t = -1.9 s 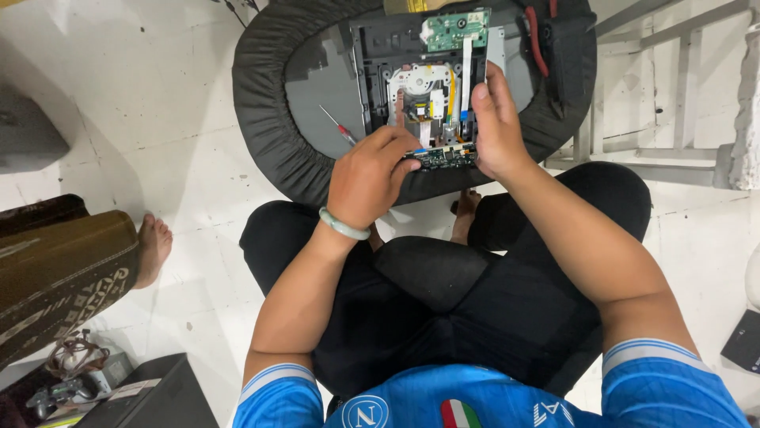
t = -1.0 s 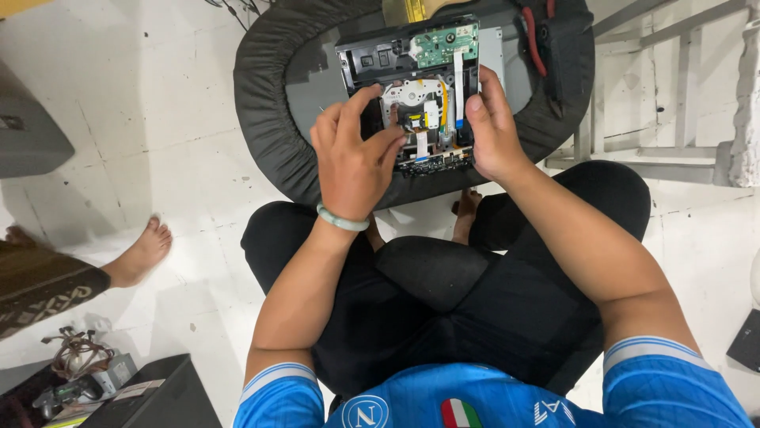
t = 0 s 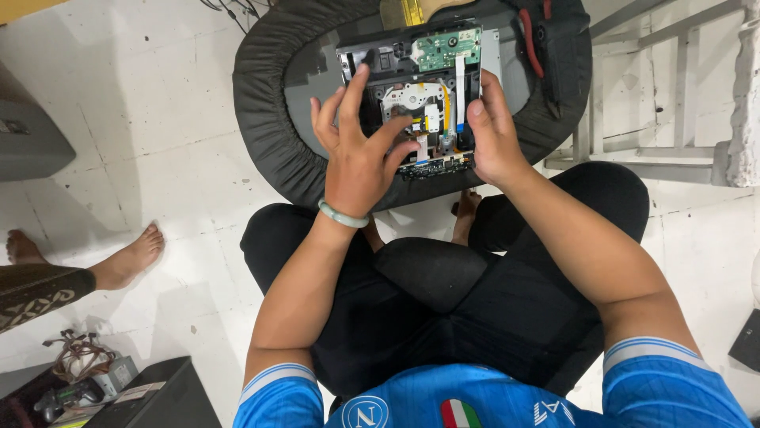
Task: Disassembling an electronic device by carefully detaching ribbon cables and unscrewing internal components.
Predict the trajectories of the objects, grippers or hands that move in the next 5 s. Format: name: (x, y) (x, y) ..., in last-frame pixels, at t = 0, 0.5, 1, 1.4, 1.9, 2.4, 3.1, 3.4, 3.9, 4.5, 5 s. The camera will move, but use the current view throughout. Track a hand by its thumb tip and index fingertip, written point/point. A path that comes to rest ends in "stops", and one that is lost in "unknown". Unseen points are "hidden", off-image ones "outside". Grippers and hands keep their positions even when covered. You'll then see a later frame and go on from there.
open optical disc drive: (413, 97) (412, 102) (415, 102) (417, 101) (419, 97) (397, 91) (407, 100) (410, 96) (411, 101) (421, 107) (419, 107)
left hand: (420, 140)/(407, 124) (425, 144)/(412, 137) (431, 173)/(416, 135) (432, 177)/(417, 142) (347, 114)/(325, 71) (360, 106)/(367, 92) (370, 111)/(377, 88) (376, 112)/(380, 90) (383, 121)/(381, 97) (392, 125)/(390, 105) (383, 112)/(390, 101)
right hand: (476, 106)/(463, 72) (474, 108)/(459, 80) (478, 108)/(465, 76) (480, 106)/(465, 77) (484, 92)/(486, 73) (458, 98)/(460, 85) (466, 79)/(465, 68) (464, 87)/(463, 73) (426, 141)/(429, 132) (428, 135)/(431, 126) (428, 126)/(432, 116)

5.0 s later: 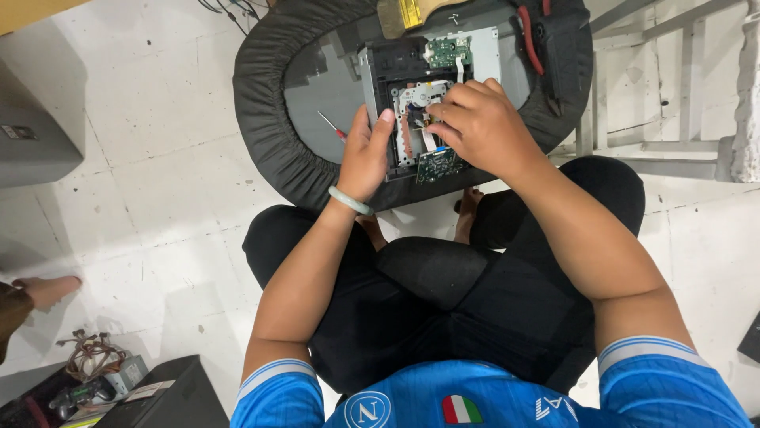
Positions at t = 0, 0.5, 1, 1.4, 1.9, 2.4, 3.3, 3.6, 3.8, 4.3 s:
open optical disc drive: (418, 105) (419, 105) (423, 104) (414, 91) (408, 101) (407, 110) (398, 89) (406, 82) (406, 83) (398, 88)
green main circuit board: (439, 165) (440, 167) (445, 166) hidden hidden hidden (455, 113) (469, 113) (468, 110) (452, 106)
left hand: (382, 110)/(389, 99) (387, 114)/(392, 104) (401, 128)/(396, 112) (411, 141)/(396, 134) (418, 141)/(393, 143) (409, 136)/(392, 143) (399, 143)/(378, 115) (409, 139)/(376, 107) (412, 136)/(353, 101) (407, 120)/(313, 119)
right hand: (427, 123)/(431, 113) (428, 126)/(433, 117) (439, 127)/(446, 136) (432, 131)/(445, 134) (416, 131)/(433, 139) (407, 127)/(435, 141) (470, 69)/(487, 60) (447, 100)/(480, 69) (442, 98)/(481, 62) (428, 104)/(465, 67)

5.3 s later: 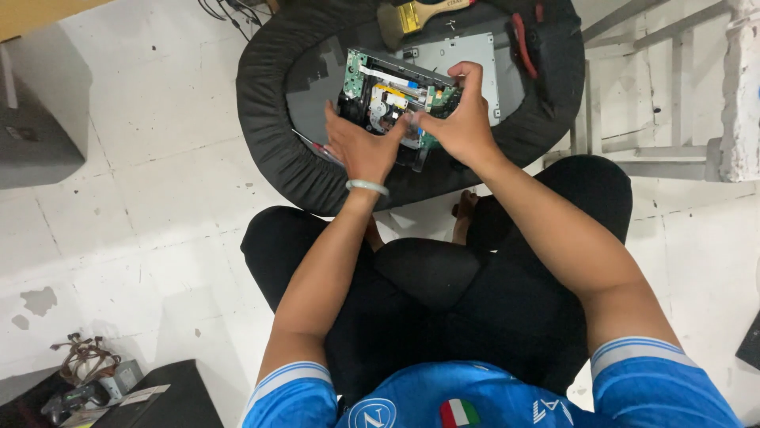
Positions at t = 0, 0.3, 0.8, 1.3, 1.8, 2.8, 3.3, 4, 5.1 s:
open optical disc drive: (398, 105) (392, 107) (385, 115) (382, 117) stops
green main circuit board: (441, 112) (437, 114) (419, 130) hidden hidden hidden (442, 112) (442, 114) (424, 110)
left hand: (408, 116)/(327, 103) (406, 117)/(328, 83) (396, 119)/(342, 74) (396, 124)/(353, 78) (397, 128)/(359, 79) (389, 120)/(354, 80) (372, 116)/(355, 80) (369, 118)/(370, 81) (361, 116)/(376, 91)
right hand: (417, 113)/(450, 77) (412, 112)/(440, 85) (413, 118)/(431, 77) (402, 132)/(414, 122) (402, 129)/(409, 132) (407, 117)/(406, 122) (401, 124)/(401, 123) (399, 123)/(401, 122) (419, 111)/(420, 108)

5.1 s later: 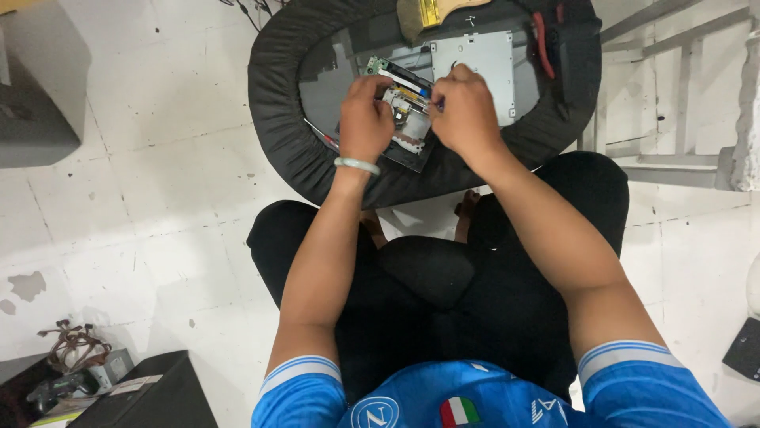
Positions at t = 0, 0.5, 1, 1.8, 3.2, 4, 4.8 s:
open optical disc drive: (393, 112) (394, 114) (395, 114) (396, 114) (390, 95) (386, 100) (400, 89)
green main circuit board: (438, 105) (435, 91) (423, 69) (426, 126) (422, 125) (418, 136) (436, 131)
left hand: (375, 107)/(392, 83) (425, 115)/(431, 75) (419, 94)/(411, 55) (401, 122)/(418, 125) (423, 112)/(419, 105) (418, 110)/(409, 133) (430, 124)/(422, 100)
right hand: (433, 105)/(434, 102) (443, 89)/(441, 83) (452, 61)/(451, 29) (442, 91)/(443, 93) (446, 78)/(451, 86) (438, 93)/(439, 103) (454, 73)/(459, 72)

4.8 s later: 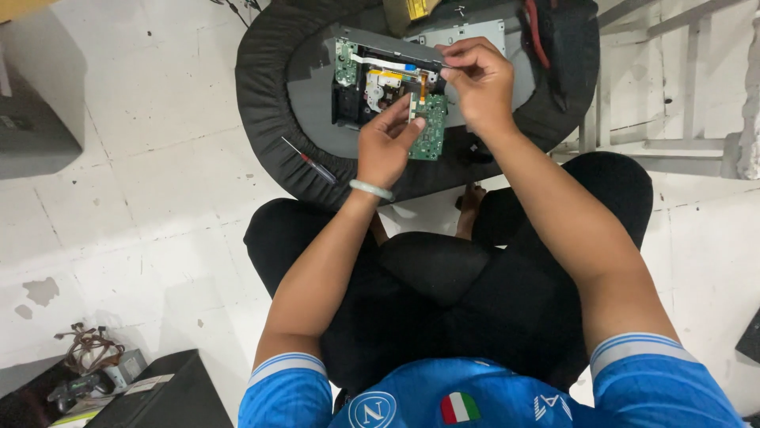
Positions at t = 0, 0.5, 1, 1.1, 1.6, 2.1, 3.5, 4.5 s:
open optical disc drive: (388, 86) (379, 102) (379, 103) (379, 103) (380, 101) (403, 96) (410, 99) (413, 92)
green main circuit board: (427, 127) (406, 108) (408, 62) (411, 60) (421, 44) (450, 29) (447, 36) (445, 15)
left hand: (421, 120)/(412, 96) (393, 96)/(382, 86) (401, 76)/(404, 64) (402, 70)/(408, 62) (329, 61)/(338, 60) (350, 57)/(357, 67) (333, 69)/(336, 58) (354, 64)/(355, 43)
right hand: (443, 67)/(447, 66) (430, 83)/(430, 82) (422, 88)/(421, 68) (430, 76)/(427, 71) (433, 65)/(434, 69) (469, 35)/(462, 48) (479, 51)/(446, 62) (433, 73)/(424, 59)

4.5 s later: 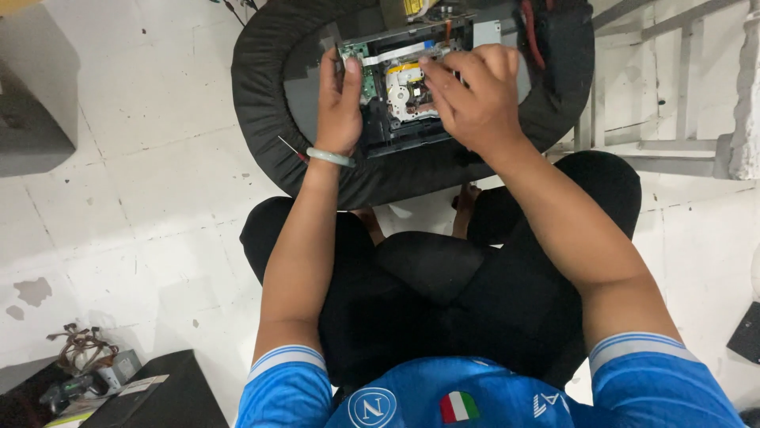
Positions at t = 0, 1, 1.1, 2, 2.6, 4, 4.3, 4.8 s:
open optical disc drive: (410, 92) (413, 87) (413, 86) (408, 81) (404, 81) (429, 98) (405, 79) (404, 79)
green main circuit board: (442, 14) (450, 10) (451, 8) (438, 2) (438, 4) (463, 31) (436, 4) (435, 3)
left hand: (351, 63)/(352, 42) (357, 66)/(353, 43) (360, 67)/(353, 45) (351, 71)/(331, 52) (344, 70)/(333, 47) (398, 81)/(364, 55) (365, 66)/(326, 46) (362, 63)/(334, 39)
right hand: (430, 72)/(421, 58) (439, 77)/(444, 74) (430, 79)/(439, 80) (440, 83)/(455, 79) (442, 80)/(459, 73) (486, 56)/(480, 40) (437, 82)/(462, 68) (433, 73)/(452, 78)

